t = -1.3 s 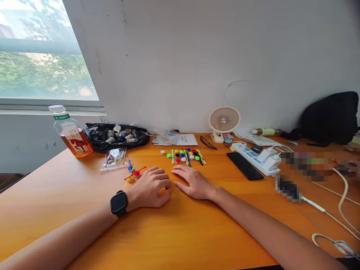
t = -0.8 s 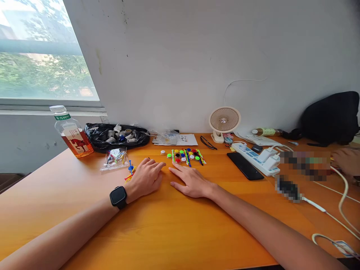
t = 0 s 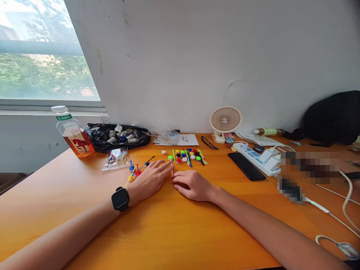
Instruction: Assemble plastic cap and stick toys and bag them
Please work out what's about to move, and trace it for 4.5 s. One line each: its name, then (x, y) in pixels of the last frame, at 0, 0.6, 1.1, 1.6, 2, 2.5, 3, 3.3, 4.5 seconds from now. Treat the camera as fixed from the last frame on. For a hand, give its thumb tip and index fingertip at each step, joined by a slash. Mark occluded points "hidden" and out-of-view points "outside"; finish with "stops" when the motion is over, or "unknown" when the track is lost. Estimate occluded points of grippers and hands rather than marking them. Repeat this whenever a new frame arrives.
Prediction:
white plastic stick: (172, 170) (167, 179) (170, 172) (168, 173) (168, 174) (169, 175) (169, 166) (159, 155) (160, 158)
left hand: (166, 176)/(178, 168) (170, 176)/(171, 178) (166, 174)/(162, 177) (158, 173)/(159, 173) (159, 171)/(159, 172) (162, 171)/(162, 173) (166, 172)/(161, 178) (158, 162)/(153, 170) (159, 166)/(154, 174)
right hand: (176, 187)/(171, 187) (177, 184)/(176, 183) (177, 184)/(176, 184) (177, 184)/(176, 184) (177, 184)/(176, 185) (178, 179)/(179, 180) (183, 168)/(183, 167) (181, 171)/(180, 168) (179, 174)/(179, 174)

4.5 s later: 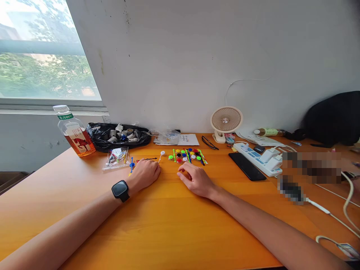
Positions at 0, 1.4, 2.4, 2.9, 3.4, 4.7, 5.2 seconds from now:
white plastic stick: (160, 157) (176, 171) (176, 173) (177, 173) (177, 174) (178, 177) (178, 177)
white plastic cap: (163, 153) (179, 174) (177, 175) stops
left hand: (160, 166)/(155, 173) (168, 173)/(164, 177) (170, 177)/(173, 176) (171, 178)/(174, 179) (170, 180)/(181, 174) (171, 182)/(180, 164) (171, 174)/(178, 163)
right hand: (179, 174)/(180, 173) (179, 178)/(175, 169) (181, 173)/(181, 175) (181, 173)/(181, 174) (181, 172)/(182, 175) (185, 162)/(184, 164) (190, 156)/(191, 166)

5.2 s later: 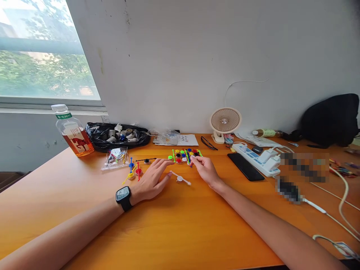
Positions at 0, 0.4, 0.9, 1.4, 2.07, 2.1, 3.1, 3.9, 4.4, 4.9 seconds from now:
white plastic stick: (180, 178) (180, 178) (177, 176) (173, 177) (173, 178) (174, 178) (174, 178) (178, 181) (181, 187) (184, 184)
left hand: (171, 174)/(178, 164) (178, 192)/(186, 174) (172, 185)/(181, 182) (176, 180)/(177, 177) (176, 180)/(176, 179) (176, 180)/(177, 179) (175, 180)/(175, 178) (175, 183)/(179, 175) (179, 205)/(187, 187) (180, 204)/(186, 188)
right hand: (190, 156)/(191, 167) (188, 158)/(189, 168) (181, 171)/(178, 169) (176, 178)/(175, 178) (174, 180)/(177, 180) (174, 180)/(177, 181) (179, 170)/(179, 172) (187, 159)/(186, 169) (185, 165)/(176, 163) (178, 169)/(172, 161)

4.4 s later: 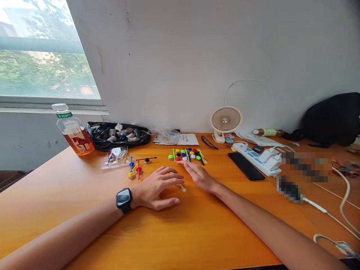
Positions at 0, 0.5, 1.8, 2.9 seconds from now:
white plastic stick: (181, 186) (184, 183) hidden (171, 172)
green plastic stick: (174, 154) (174, 154) (176, 162) (181, 172)
left hand: (179, 204)/(187, 186) (180, 204)/(187, 188) (180, 203)/(187, 187) (162, 178)/(172, 182)
right hand: (185, 165)/(176, 162) (178, 169)/(172, 160) (182, 169)/(175, 173) (183, 170)/(177, 172)

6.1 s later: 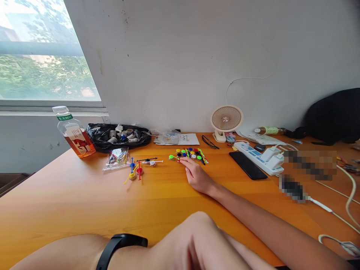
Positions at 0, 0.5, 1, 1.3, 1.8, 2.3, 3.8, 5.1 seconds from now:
green plastic stick: (179, 158) (179, 159) (180, 160) (181, 164) (184, 172) (176, 173) (176, 180) (176, 180)
green plastic cap: (171, 157) (172, 157) (172, 158) (174, 162) (176, 181) stops
right hand: (188, 169)/(176, 160) (187, 169)/(176, 161) (186, 167)/(178, 165) (187, 167)/(184, 171) (192, 167)/(194, 175) (182, 173)/(178, 171) (181, 169)/(180, 166) (190, 166)/(189, 169)

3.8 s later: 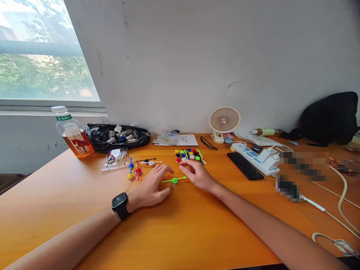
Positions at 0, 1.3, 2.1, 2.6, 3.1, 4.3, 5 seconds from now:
black cap-and-stick spinner: (146, 160) (146, 160) (146, 160) (152, 162) (168, 169) (171, 172) (171, 175)
white plastic stick: (151, 163) (151, 163) (155, 164) (157, 165) (174, 174) hidden (180, 179)
white plastic cap: (151, 164) (151, 164) (154, 165) (156, 166) (173, 175) hidden (184, 180)
green plastic stick: (174, 180) (174, 180) (174, 180) (174, 180) (174, 180) (175, 180) (185, 184)
green plastic cap: (175, 181) (175, 181) (175, 181) (175, 181) (175, 181) (176, 181) (187, 184)
red cap-and-stick spinner: (138, 172) (138, 172) (138, 172) hidden hidden (169, 178) (174, 178)
yellow cap-and-stick spinner: (130, 177) (130, 177) (130, 177) (122, 181) (134, 173) (163, 181) (168, 181)
blue cap-and-stick spinner: (131, 166) (131, 166) (131, 166) hidden hidden (167, 174) (167, 177)
left hand: (169, 186)/(175, 177) (172, 184)/(176, 173) (169, 175)/(169, 164) (159, 169)/(157, 161) (163, 171)/(170, 161) (173, 185)/(175, 164) (169, 174)/(170, 169)
right hand: (180, 169)/(178, 167) (189, 167)/(188, 169) (188, 168)/(184, 169) (192, 168)/(183, 166) (188, 168)/(179, 165) (177, 195)/(171, 166) (175, 184)/(172, 170)

